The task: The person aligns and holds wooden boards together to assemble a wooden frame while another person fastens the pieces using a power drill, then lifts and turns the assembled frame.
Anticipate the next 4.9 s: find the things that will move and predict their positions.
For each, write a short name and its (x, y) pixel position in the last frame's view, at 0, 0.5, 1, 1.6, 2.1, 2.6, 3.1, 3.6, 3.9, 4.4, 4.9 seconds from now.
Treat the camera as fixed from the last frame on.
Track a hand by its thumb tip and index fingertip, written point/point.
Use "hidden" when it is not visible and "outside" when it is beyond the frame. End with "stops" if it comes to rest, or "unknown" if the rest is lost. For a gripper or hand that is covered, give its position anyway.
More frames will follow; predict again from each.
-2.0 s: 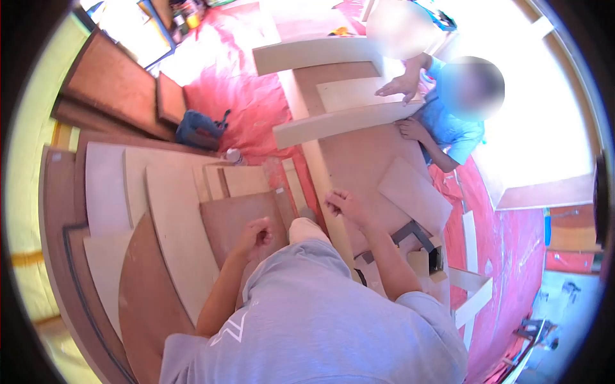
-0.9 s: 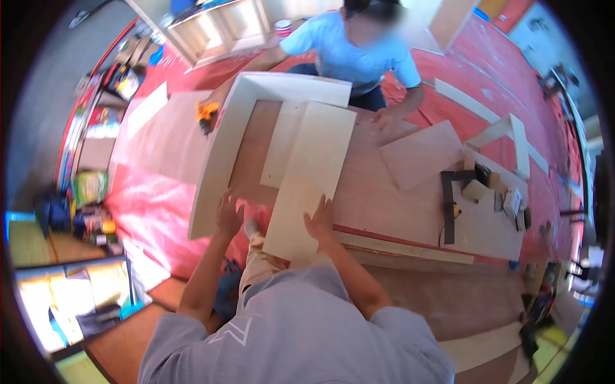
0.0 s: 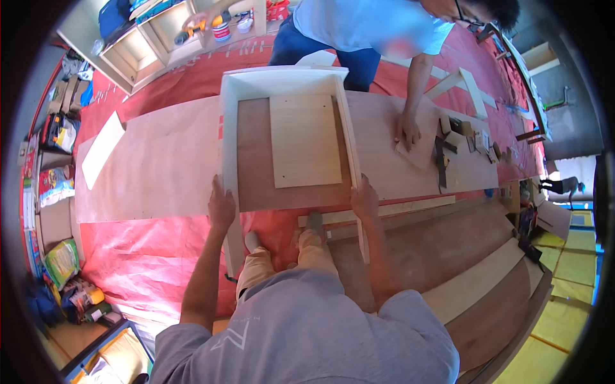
long pale wooden board: (353, 163) (371, 163) (363, 162) (371, 141) (367, 135) (346, 139) (347, 140) (352, 139) (345, 141) (361, 131) (371, 129)
L-shaped wooden frame: (230, 108) (228, 109) (229, 109) (223, 89) (228, 86) (238, 87) (236, 88) (240, 82) (233, 83) (249, 100) (252, 100)
left hand: (228, 190)/(216, 174) (225, 190)/(213, 174) (226, 191)/(213, 175) (350, 69)/(343, 62) (338, 72)/(331, 71) (341, 72)/(334, 71) (342, 74)/(332, 72) (346, 75)/(336, 74) (339, 75)/(331, 74) (337, 75)/(340, 71) (347, 78)/(344, 70)
right hand: (353, 189)/(363, 175) (364, 183)/(370, 175) (355, 181)/(362, 171) (351, 185)/(361, 169) (356, 181)/(361, 162) (334, 93)/(330, 91) (335, 96)/(332, 92) (339, 103)/(335, 95) (335, 104)/(331, 96) (344, 114)/(355, 103) (351, 128)/(361, 105)

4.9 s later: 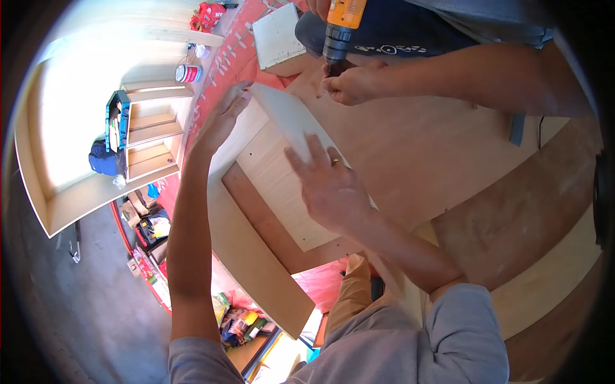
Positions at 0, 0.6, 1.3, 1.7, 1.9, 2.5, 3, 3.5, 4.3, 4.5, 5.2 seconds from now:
long pale wooden board: (332, 182) (328, 180) (327, 185) (326, 186) (325, 187) (333, 200) (337, 195) (333, 190) (334, 195) (335, 195) (345, 194)
L-shaped wooden frame: (217, 192) (217, 209) (216, 197) (211, 197) (213, 196) (218, 208) (185, 213) (187, 204) (200, 216) (204, 216) (200, 212)
left hand: (251, 99)/(246, 82) (254, 109)/(247, 88) (246, 103)/(253, 94) (240, 97)/(248, 88) (241, 97)/(249, 90) (239, 95)/(245, 93) (247, 92)/(240, 94) (246, 90)/(240, 88) (252, 93)/(251, 78) (252, 97)/(250, 83) (260, 97)/(260, 87)
right hand: (312, 182)/(293, 142) (312, 183)/(295, 140) (307, 187)/(292, 143) (305, 186)/(292, 142) (304, 185)/(290, 145) (307, 188)/(293, 156) (305, 186)/(298, 144) (302, 187)/(294, 143) (308, 191)/(302, 156) (307, 186)/(298, 155) (315, 182)/(321, 171)

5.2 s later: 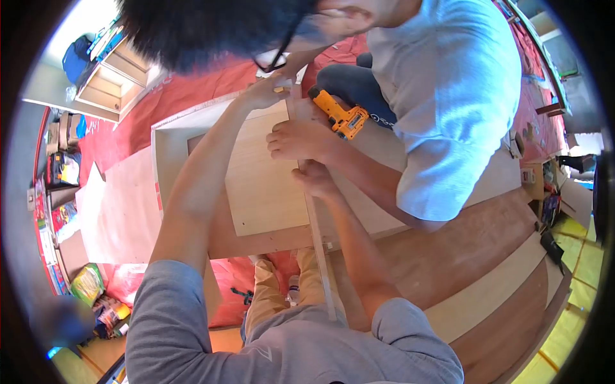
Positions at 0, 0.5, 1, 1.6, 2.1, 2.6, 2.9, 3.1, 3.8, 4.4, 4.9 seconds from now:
L-shaped wooden frame: (170, 154) (168, 158) (168, 150) (173, 143) (173, 140) (174, 139) (177, 136) (176, 136) (176, 137) stops
right hand: (296, 172)/(301, 168) (293, 172)/(300, 178) (291, 171)/(300, 179) (291, 171)/(295, 173) (291, 166)/(291, 166) (284, 142)/(284, 146) (285, 143)/(284, 144) (282, 145)/(287, 143) (280, 146)/(290, 140) (297, 105)/(278, 105) (280, 144)/(281, 146)

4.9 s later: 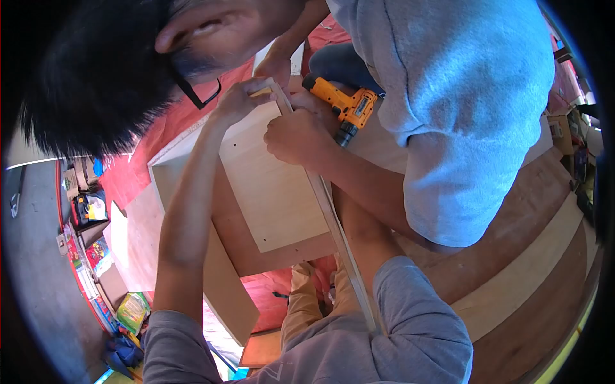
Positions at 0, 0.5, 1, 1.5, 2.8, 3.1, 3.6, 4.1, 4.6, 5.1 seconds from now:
long pale wooden board: (321, 194) (314, 204) (308, 212) (308, 214) (310, 213) (310, 217) (313, 214) (307, 218) (309, 217) (311, 210)
left hand: (271, 98)/(266, 85) (263, 102)/(254, 86) (204, 139)/(197, 128) (202, 134)/(198, 118) (192, 131)/(199, 116) (190, 132)/(199, 118) (194, 131)/(204, 116) (190, 137)/(199, 120) (185, 134)/(187, 117) (199, 136)/(197, 124)
right hand: (277, 155)/(278, 156) (275, 166)/(275, 163) (325, 250)/(334, 217) (324, 247)/(330, 215) (324, 240)/(332, 209) (323, 247)/(333, 215) (326, 243)/(334, 211) (322, 247)/(328, 216) (324, 246)/(331, 216) (327, 241)/(333, 212)

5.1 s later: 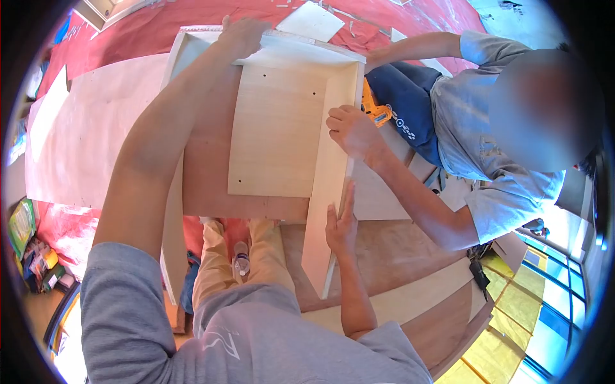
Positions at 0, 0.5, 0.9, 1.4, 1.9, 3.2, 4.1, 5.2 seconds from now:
long pale wooden board: (332, 173) (332, 174) (332, 173) (337, 167) (344, 178) (355, 168) (347, 173) (345, 169)
L-shaped wooden frame: (185, 56) (186, 56) (185, 56) (186, 55) (194, 79) (190, 54) (196, 47) (203, 46)
left hand: (256, 43)/(262, 33) (254, 47)/(263, 31) (261, 47)/(264, 32) (259, 50)/(262, 31) (272, 52)/(270, 29) (301, 52)/(295, 40) (319, 60)/(311, 45) (323, 63)/(308, 48)

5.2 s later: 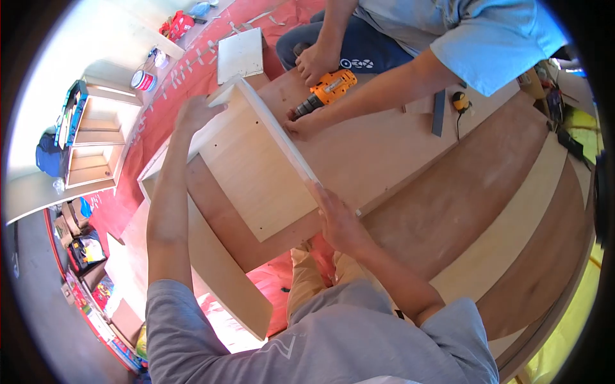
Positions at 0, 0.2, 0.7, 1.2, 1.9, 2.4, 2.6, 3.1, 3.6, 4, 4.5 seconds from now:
left hand: (225, 107)/(211, 107) (225, 107)/(212, 106) (224, 107)/(212, 103) (225, 107)/(214, 98) (225, 107)/(213, 102) (225, 107)/(212, 104) (225, 107)/(211, 105) (225, 107)/(214, 103) (225, 107)/(214, 101) (224, 110)/(213, 101) (222, 109)/(218, 93)

